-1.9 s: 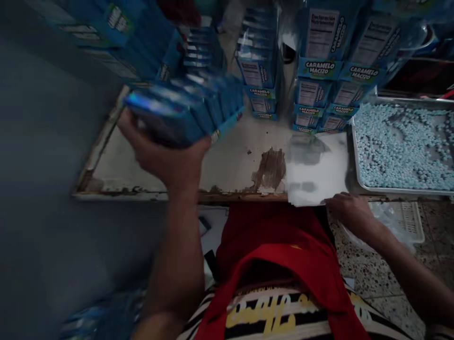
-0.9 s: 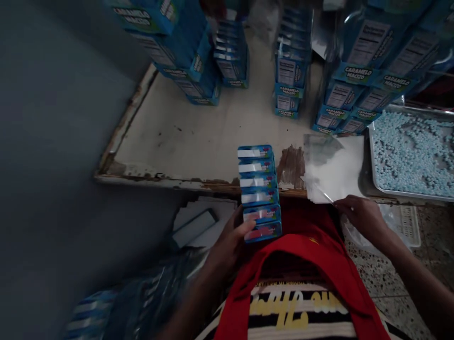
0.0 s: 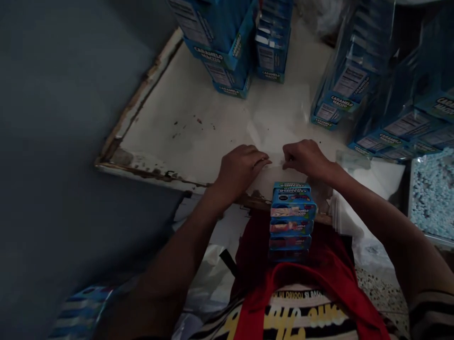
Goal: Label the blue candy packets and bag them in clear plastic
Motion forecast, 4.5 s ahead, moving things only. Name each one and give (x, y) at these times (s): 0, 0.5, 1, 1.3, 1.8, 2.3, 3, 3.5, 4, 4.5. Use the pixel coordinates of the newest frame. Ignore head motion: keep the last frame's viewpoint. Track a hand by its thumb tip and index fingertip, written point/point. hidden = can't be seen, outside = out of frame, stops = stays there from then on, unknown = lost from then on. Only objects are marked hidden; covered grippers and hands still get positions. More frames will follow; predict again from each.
tray of blue candy packets: (292, 221) (292, 221) (292, 221) (292, 221) (290, 226) (282, 221) (282, 221) (287, 230) (293, 203) (293, 185)
clear plastic bag: (268, 142) (283, 137) (281, 146) (287, 147) (296, 144) (270, 143) (275, 161) (292, 231) (298, 210) (296, 189)
left hand: (269, 160)/(269, 161) (274, 159)/(272, 165) (271, 175)/(271, 178) (271, 191)/(277, 189) (264, 209)/(266, 212) (257, 192)/(253, 195) (265, 226)/(268, 226) (277, 282)/(278, 275) (291, 249)/(280, 225) (285, 230)/(285, 214)
right hand: (285, 164)/(286, 162) (291, 167)/(292, 160) (307, 178)/(303, 180) (315, 189)/(310, 193) (317, 222)/(313, 217) (308, 201)/(303, 204) (315, 225)/(310, 229) (325, 279)/(329, 276) (313, 253)/(319, 231) (308, 230)/(307, 219)

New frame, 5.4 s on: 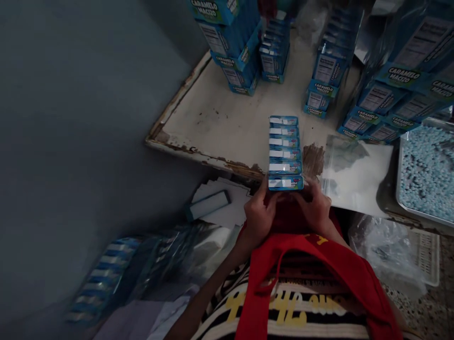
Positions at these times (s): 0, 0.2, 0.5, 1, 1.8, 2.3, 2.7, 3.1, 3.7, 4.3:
left hand: (277, 192)/(269, 180) (267, 194)/(261, 181) (261, 188)/(264, 182) (260, 172)/(261, 172) (257, 174)/(258, 176) (260, 180)/(267, 177) (262, 179)/(265, 178) (260, 180)/(269, 182) (261, 182)/(270, 180) (268, 175)/(267, 178)
right hand: (296, 190)/(303, 180) (305, 189)/(307, 180) (308, 184)/(302, 180) (305, 174)/(302, 174) (297, 190)/(284, 187) (298, 191)/(283, 190) (297, 192)/(283, 191) stops

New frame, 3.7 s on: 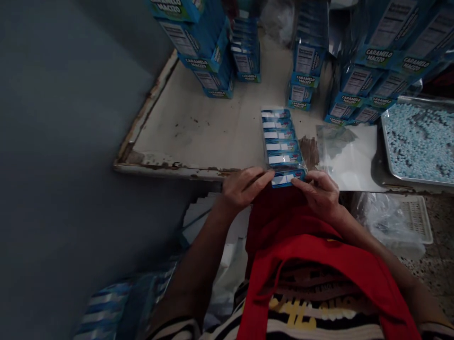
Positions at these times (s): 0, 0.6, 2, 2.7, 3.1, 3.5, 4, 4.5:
clear plastic bag: (282, 149) (283, 147) (304, 147) (301, 148) (303, 147) (302, 144) (295, 145) (300, 153)
left hand: (265, 180)/(274, 175) (272, 169)/(273, 173) (288, 189)/(272, 171) (279, 186)/(281, 184) (297, 173)/(296, 178) (295, 178)/(296, 179) (298, 176)/(299, 172) (302, 179)/(305, 176)
right hand: (302, 184)/(289, 183) (302, 184)/(288, 182) (317, 185)/(322, 171) (313, 187)/(315, 165) (309, 179)/(308, 163) (299, 163)/(297, 171) (303, 157)/(301, 163) (338, 171)/(330, 157)

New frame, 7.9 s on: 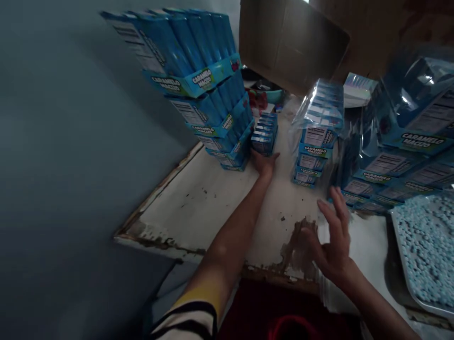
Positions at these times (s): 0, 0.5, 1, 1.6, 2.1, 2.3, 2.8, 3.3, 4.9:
tray of blue candy packets: (265, 134) (266, 156) (268, 250) (262, 268) (262, 269) (262, 302) (256, 303) stops
clear plastic bag: hidden hidden hidden (356, 265) (298, 229) (229, 186) (267, 201) (265, 201) (245, 209)
left hand: (276, 154)/(251, 150) (272, 181)/(250, 169) (283, 296)/(243, 284) (242, 306)/(252, 270) (246, 309)/(251, 270) outside/(252, 293) outside/(244, 309) (251, 223)/(256, 225) (225, 274)/(228, 276)
right hand: (310, 227)/(318, 202) (342, 311)/(343, 286) (380, 317)/(361, 302) (380, 300)/(395, 305) unknown

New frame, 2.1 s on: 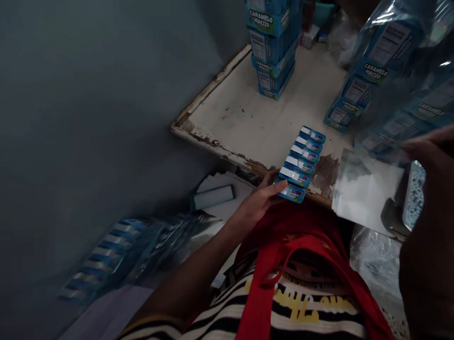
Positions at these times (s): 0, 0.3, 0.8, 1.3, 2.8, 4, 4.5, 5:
tray of blue candy packets: (301, 164) (298, 184) (294, 183) (294, 183) (294, 183) (277, 185) (277, 188) (312, 200)
clear plastic bag: (344, 133) (318, 53) (301, 129) (302, 125) (298, 111) (264, 122) (271, 123) (331, 150)
left hand: (288, 183)/(284, 172) (283, 221)/(281, 189) (270, 213)/(275, 195) (287, 141)/(289, 145) (273, 159)/(276, 160) (262, 181)/(249, 178) (262, 175)/(258, 184) (293, 188)/(291, 193)

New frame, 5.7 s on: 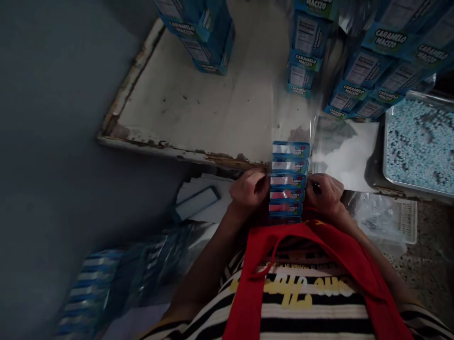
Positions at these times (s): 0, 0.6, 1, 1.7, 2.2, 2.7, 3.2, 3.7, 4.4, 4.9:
tray of blue candy packets: (289, 182) (286, 178) (285, 174) (288, 174) (295, 171) (291, 176) (293, 174) (296, 171) (296, 174) (298, 177)
clear plastic bag: (294, 123) (292, 120) (290, 121) (294, 118) (302, 121) (295, 124) (299, 126) (298, 127) (300, 144) (302, 162)
left hand: (265, 177)/(265, 175) (266, 172)/(266, 172) (263, 180)/(267, 179) (271, 171)/(273, 171) (275, 181)/(279, 178) (278, 186)/(266, 164) (279, 175)/(271, 161) (277, 172)/(278, 162) (271, 171)/(275, 173) (267, 197)/(270, 202)
right hand: (309, 178)/(309, 181) (309, 177)/(306, 178) (305, 177)/(303, 182) (312, 169)/(311, 178) (319, 183)/(318, 185) (311, 179)/(312, 173) (313, 178)/(311, 168) (314, 167)/(310, 166) (315, 179)/(312, 180) (320, 206)/(314, 211)

